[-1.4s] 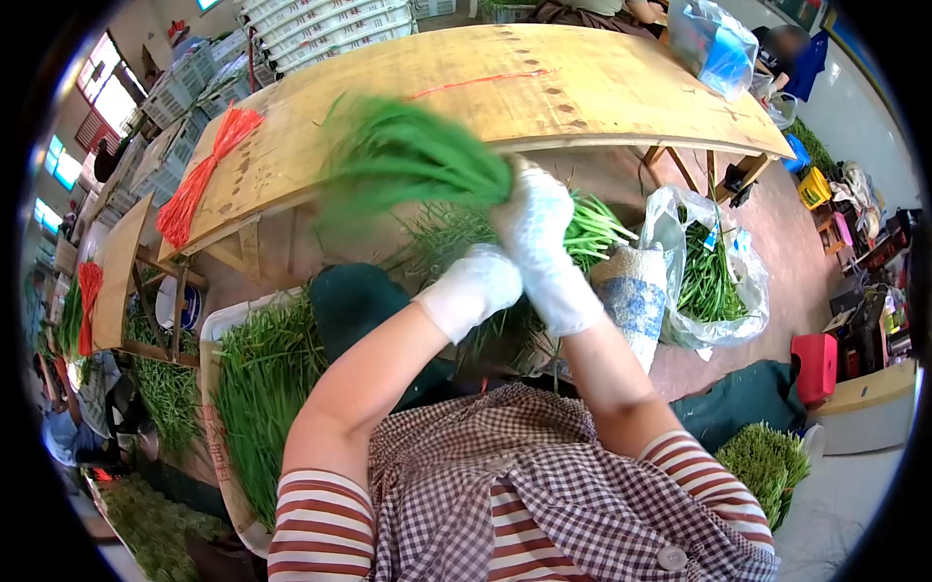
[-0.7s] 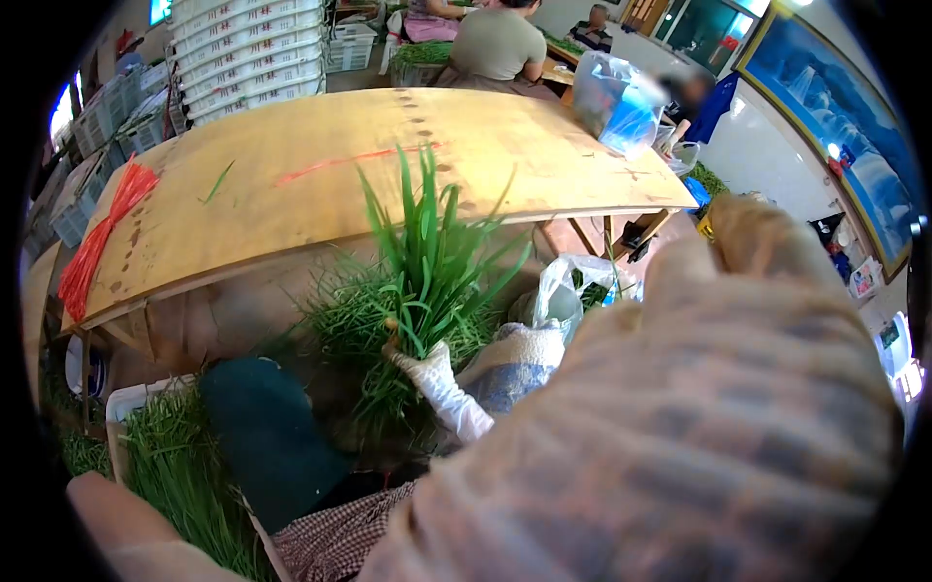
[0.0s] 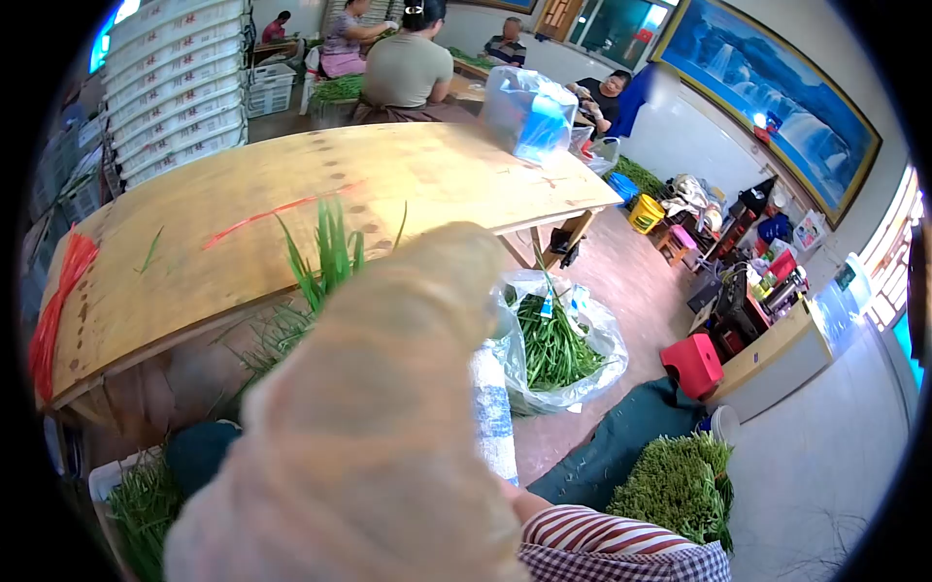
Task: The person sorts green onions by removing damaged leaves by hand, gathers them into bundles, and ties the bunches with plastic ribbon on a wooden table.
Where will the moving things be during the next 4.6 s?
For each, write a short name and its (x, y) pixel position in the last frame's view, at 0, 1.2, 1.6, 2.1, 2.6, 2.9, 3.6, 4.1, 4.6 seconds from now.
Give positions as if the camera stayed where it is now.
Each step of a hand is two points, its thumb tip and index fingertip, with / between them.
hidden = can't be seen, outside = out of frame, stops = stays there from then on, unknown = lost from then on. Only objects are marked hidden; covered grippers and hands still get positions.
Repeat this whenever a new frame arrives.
bunch of green onions: (332, 262) (342, 341) (343, 338) (203, 381) (228, 397) (207, 411) (226, 398) (225, 417) (232, 423)
left hand: (473, 412)/(461, 338) (449, 425)/(432, 354) (320, 414)/(290, 343) (198, 356)/(204, 359) (149, 367)/(163, 389) (117, 396)/(136, 424) (144, 389)/(161, 410) (141, 411)/(155, 434) (151, 412)/(163, 433)
right hand: (324, 402)/(330, 388) (340, 383)/(327, 373) (323, 387)/(329, 366) (306, 393)/(304, 330) (344, 383)/(332, 385) (367, 335)/(360, 322) (366, 338)/(365, 338) (325, 382)/(318, 380) (319, 385)/(318, 380)

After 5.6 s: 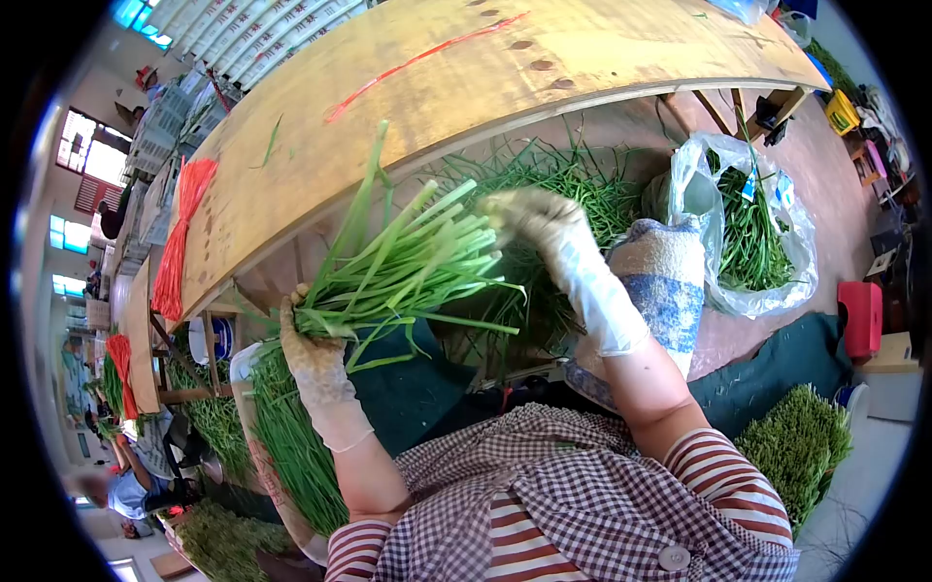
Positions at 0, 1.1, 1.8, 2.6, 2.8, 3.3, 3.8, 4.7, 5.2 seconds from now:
bunch of green onions: (371, 291) (336, 283) (373, 307) (349, 292) (347, 290) (352, 293) (367, 293) (361, 290) (359, 288)
left hand: (285, 298)/(292, 301) (260, 318)/(266, 305) (270, 301)/(291, 313) (263, 316)/(274, 317) (265, 312)/(282, 310) (263, 317)/(279, 320) (277, 307)/(297, 309) (266, 308)/(281, 310) (271, 305)/(289, 305)
right hand: (502, 208)/(492, 200) (575, 165)/(581, 151) (534, 186)/(510, 206) (575, 178)/(582, 158) (466, 271)/(461, 240) (525, 196)/(526, 185) (478, 246)/(473, 240) (486, 220)/(477, 225) (464, 286)/(462, 278)

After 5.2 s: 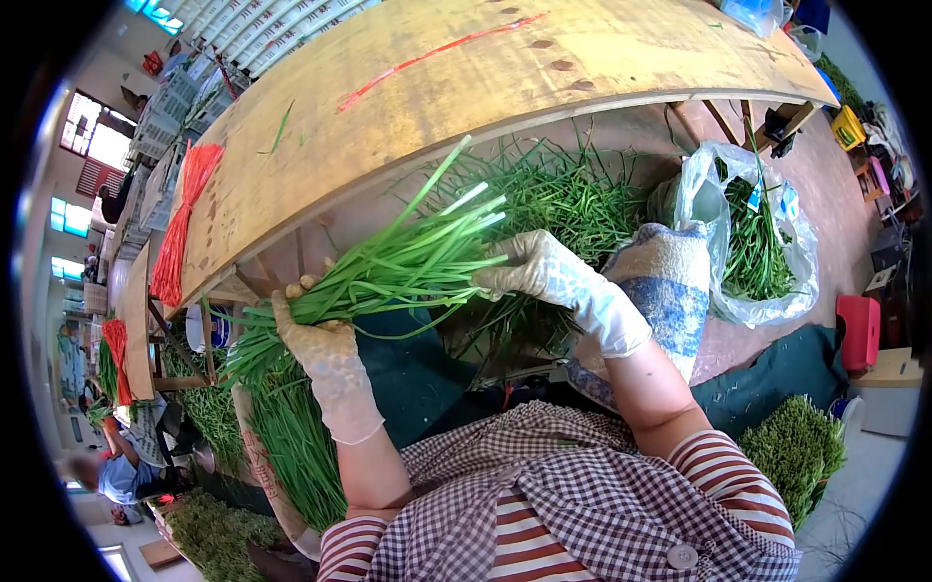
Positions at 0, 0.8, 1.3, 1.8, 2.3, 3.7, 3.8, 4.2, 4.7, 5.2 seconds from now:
bunch of green onions: (367, 279) (329, 275) (361, 269) (359, 267) (368, 267) (365, 263) (368, 265) (368, 272) (346, 270) (344, 260)
left hand: (276, 293)/(295, 294) (251, 319)/(256, 318) (277, 299)/(284, 298) (276, 299)/(281, 298) (283, 302)/(287, 300) (282, 299)/(283, 291) (286, 297)/(288, 290) (279, 295)/(285, 294) (249, 295)/(262, 290) (261, 300)/(264, 289)
right hand: (478, 281)/(474, 273) (549, 208)/(548, 194) (528, 219)/(525, 213) (497, 257)/(497, 238) (566, 182)/(568, 174) (500, 227)/(495, 235) (496, 239)/(489, 245) (491, 296)/(487, 291) (582, 217)/(569, 216) (467, 253)/(457, 258)

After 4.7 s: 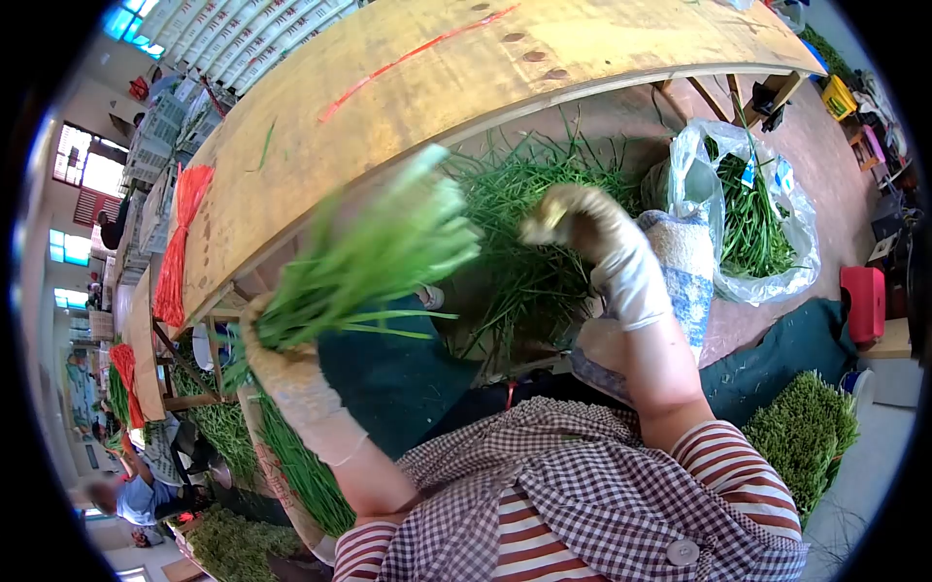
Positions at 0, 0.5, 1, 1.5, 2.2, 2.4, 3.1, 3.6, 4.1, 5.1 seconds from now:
bunch of green onions: (338, 279) (336, 270) (351, 273) (330, 280) (337, 275) (337, 272) (335, 274) (336, 272) (354, 265) (350, 275)
left hand: (246, 311)/(257, 305) (258, 315)/(260, 304) (265, 308)/(270, 299) (254, 323)/(257, 310) (261, 316)/(261, 312) (264, 317)/(262, 305) (255, 317)/(263, 310) (258, 318)/(261, 309) (277, 304)/(282, 300) (272, 311)/(277, 307)
right hand: (563, 208)/(551, 208) (451, 254)/(443, 259) (466, 246)/(458, 252) (553, 182)/(560, 173) (555, 183)/(553, 179) (521, 197)/(532, 176) (564, 187)/(571, 165) (555, 175)/(550, 167) (450, 245)/(453, 235) (484, 217)/(488, 212)

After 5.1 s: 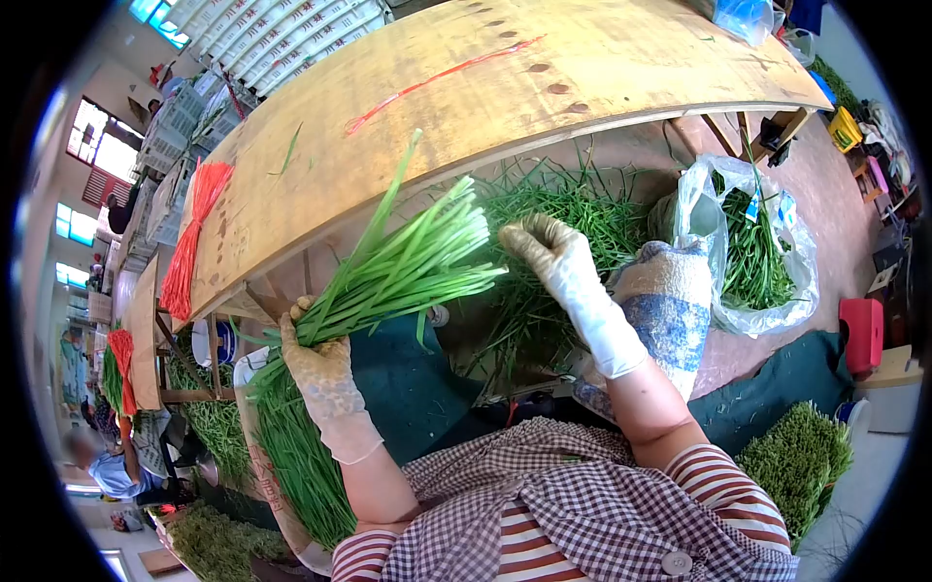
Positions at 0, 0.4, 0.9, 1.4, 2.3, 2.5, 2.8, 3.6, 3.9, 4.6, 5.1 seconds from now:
bunch of green onions: (367, 287) (377, 288) (383, 288) (396, 292) (356, 291) (365, 294) (368, 293) (395, 296) (393, 300) (374, 299) (394, 297)
left hand: (287, 315)/(292, 311) (292, 312)/(301, 312) (293, 312)/(305, 315) (304, 299)/(317, 303) (266, 315)/(277, 315) (278, 313)/(289, 315) (286, 311)/(296, 313) (314, 312)/(320, 306) (317, 311)/(322, 304) (297, 319)/(300, 312) (316, 307)/(321, 302)
right hand: (502, 241)/(505, 236) (497, 242)/(502, 228) (489, 267)/(496, 250) (489, 285)/(484, 273) (483, 292)/(476, 271) (476, 294)/(472, 284) (494, 291)/(487, 288) (495, 260)/(493, 242) (498, 277)/(491, 259) (570, 218)/(569, 198) (493, 272)/(496, 259)

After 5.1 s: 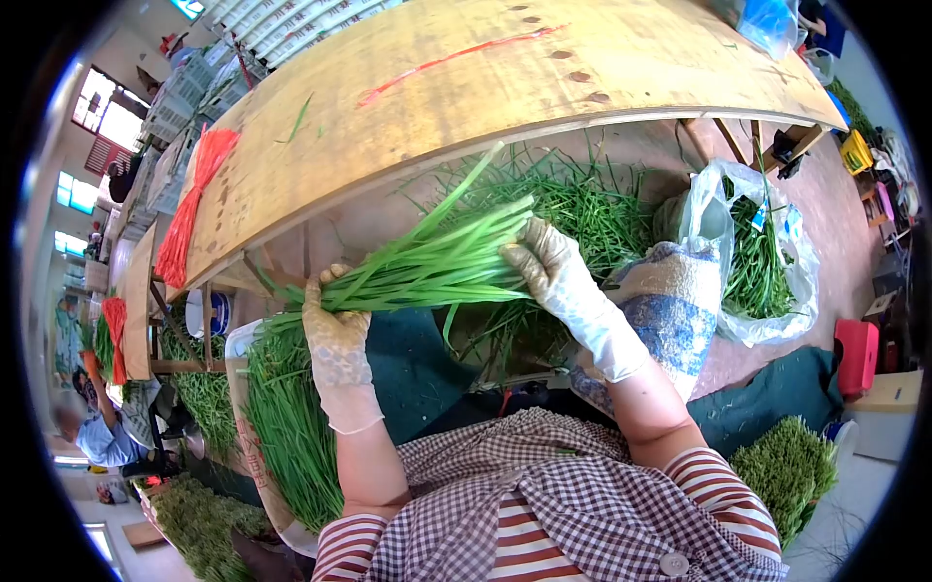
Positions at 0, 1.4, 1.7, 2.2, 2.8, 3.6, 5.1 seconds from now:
bunch of green onions: (396, 274) (373, 308) (366, 309) (351, 299) (360, 295) (368, 295) (360, 282)
left hand: (315, 279)/(321, 274) (256, 303)/(277, 329) (250, 305)/(274, 333) (242, 307)/(264, 334) (259, 286)/(277, 310) (273, 275)/(288, 301) (261, 293)/(277, 314)
right hand: (502, 254)/(505, 242) (547, 207)/(543, 193) (552, 219)/(544, 214) (474, 321)/(474, 302) (484, 284)/(479, 275) (515, 277)/(509, 266) (632, 181)/(644, 165)

